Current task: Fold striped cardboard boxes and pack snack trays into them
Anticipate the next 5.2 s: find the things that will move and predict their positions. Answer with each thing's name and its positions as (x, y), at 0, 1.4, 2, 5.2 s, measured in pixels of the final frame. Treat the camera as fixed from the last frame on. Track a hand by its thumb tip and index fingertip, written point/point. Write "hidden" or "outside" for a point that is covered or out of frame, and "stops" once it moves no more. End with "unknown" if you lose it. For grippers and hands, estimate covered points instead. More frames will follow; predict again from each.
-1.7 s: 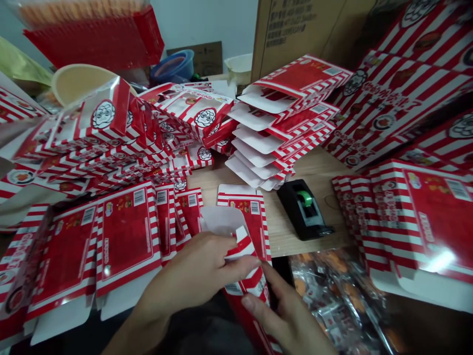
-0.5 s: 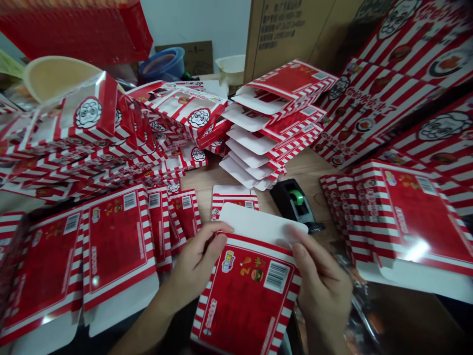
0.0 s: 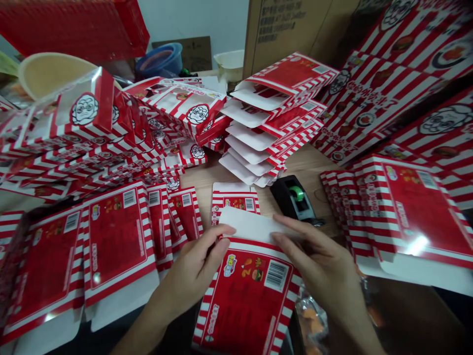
red and white striped cardboard box: (248, 288) (251, 298) (257, 296) (77, 256)
red and white striped cardboard box: (235, 200) (235, 200) (235, 200) (266, 278)
left hand: (221, 242)/(233, 233) (214, 259)/(225, 251) (214, 260)/(226, 258) (272, 233)/(256, 225)
right hand: (277, 236)/(273, 221) (269, 265)/(249, 254) (292, 309)/(269, 264) unknown

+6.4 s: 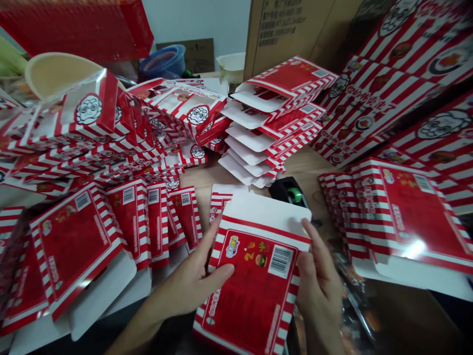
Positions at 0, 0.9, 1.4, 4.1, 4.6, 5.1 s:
red and white striped cardboard box: (253, 278) (248, 298) (253, 297) (264, 250) (149, 257) (39, 264)
red and white striped cardboard box: (223, 200) (223, 200) (223, 200) (223, 200) (230, 235) (243, 255)
left hand: (226, 260)/(221, 215) (224, 245)/(235, 237) (225, 251)/(223, 218) unknown
right hand: (298, 247)/(304, 223) (272, 238)/(278, 240) (265, 242)/(248, 232) (288, 242)/(302, 209) (237, 233)/(260, 216) (254, 253)/(270, 235)

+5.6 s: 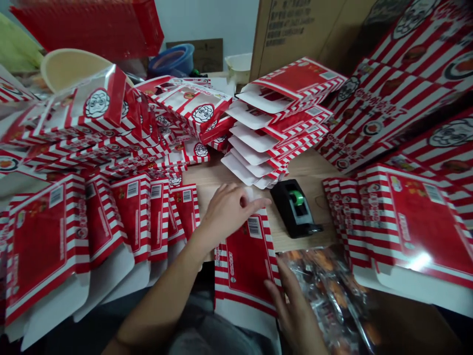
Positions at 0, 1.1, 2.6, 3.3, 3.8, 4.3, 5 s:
red and white striped cardboard box: (247, 261) (237, 278) (242, 290) (241, 293) (243, 293) (239, 295) (243, 300)
left hand: (267, 198)/(246, 210) (269, 231)/(254, 245) (225, 237)/(238, 233) (216, 244)/(222, 231) (224, 250)/(226, 219) (213, 248)/(229, 240) (218, 256)/(226, 257)
right hand: (269, 283)/(267, 259) (244, 276)/(242, 260) (276, 241)/(281, 225) (262, 245)/(258, 243) (251, 241)/(246, 236) (272, 258)/(254, 241) (275, 298)/(269, 274)

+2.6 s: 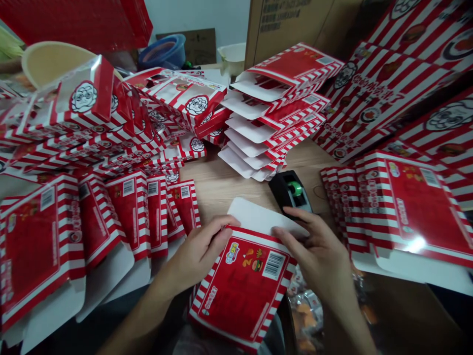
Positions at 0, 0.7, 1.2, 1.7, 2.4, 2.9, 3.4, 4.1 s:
red and white striped cardboard box: (244, 281) (243, 284) (245, 283) (241, 286) (245, 290) (255, 296) (238, 313) (235, 286)
left hand: (225, 230)/(237, 225) (216, 237)/(221, 224) (224, 243)/(225, 212) (213, 241)/(228, 232) (218, 249)/(227, 250) (249, 296)/(265, 266) (267, 269)/(275, 277) (227, 264)/(240, 261)
right hand: (276, 231)/(281, 215) (263, 236)/(259, 234) (251, 232)/(246, 227) (272, 248)/(254, 232) (277, 287)/(270, 263) (276, 327)/(275, 272) (268, 320)/(267, 269) (263, 274)/(264, 259)

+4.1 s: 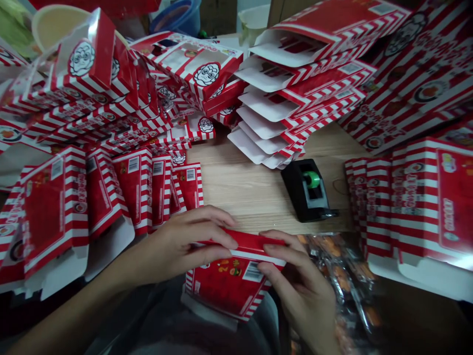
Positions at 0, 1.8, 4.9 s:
red and white striped cardboard box: (231, 271) (271, 234) (240, 206)
left hand: (224, 249)/(239, 247) (251, 258)/(259, 227) (213, 251)/(220, 215)
right hand: (263, 263)/(265, 249) (309, 259)/(296, 281) unknown

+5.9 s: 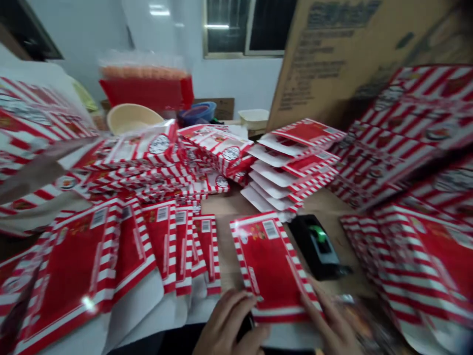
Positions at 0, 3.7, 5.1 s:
clear plastic-wrapped snack tray: hidden (266, 277) (246, 216)
right hand: (303, 295)/(294, 277) (275, 221)/(281, 203) (279, 209)/(274, 208)

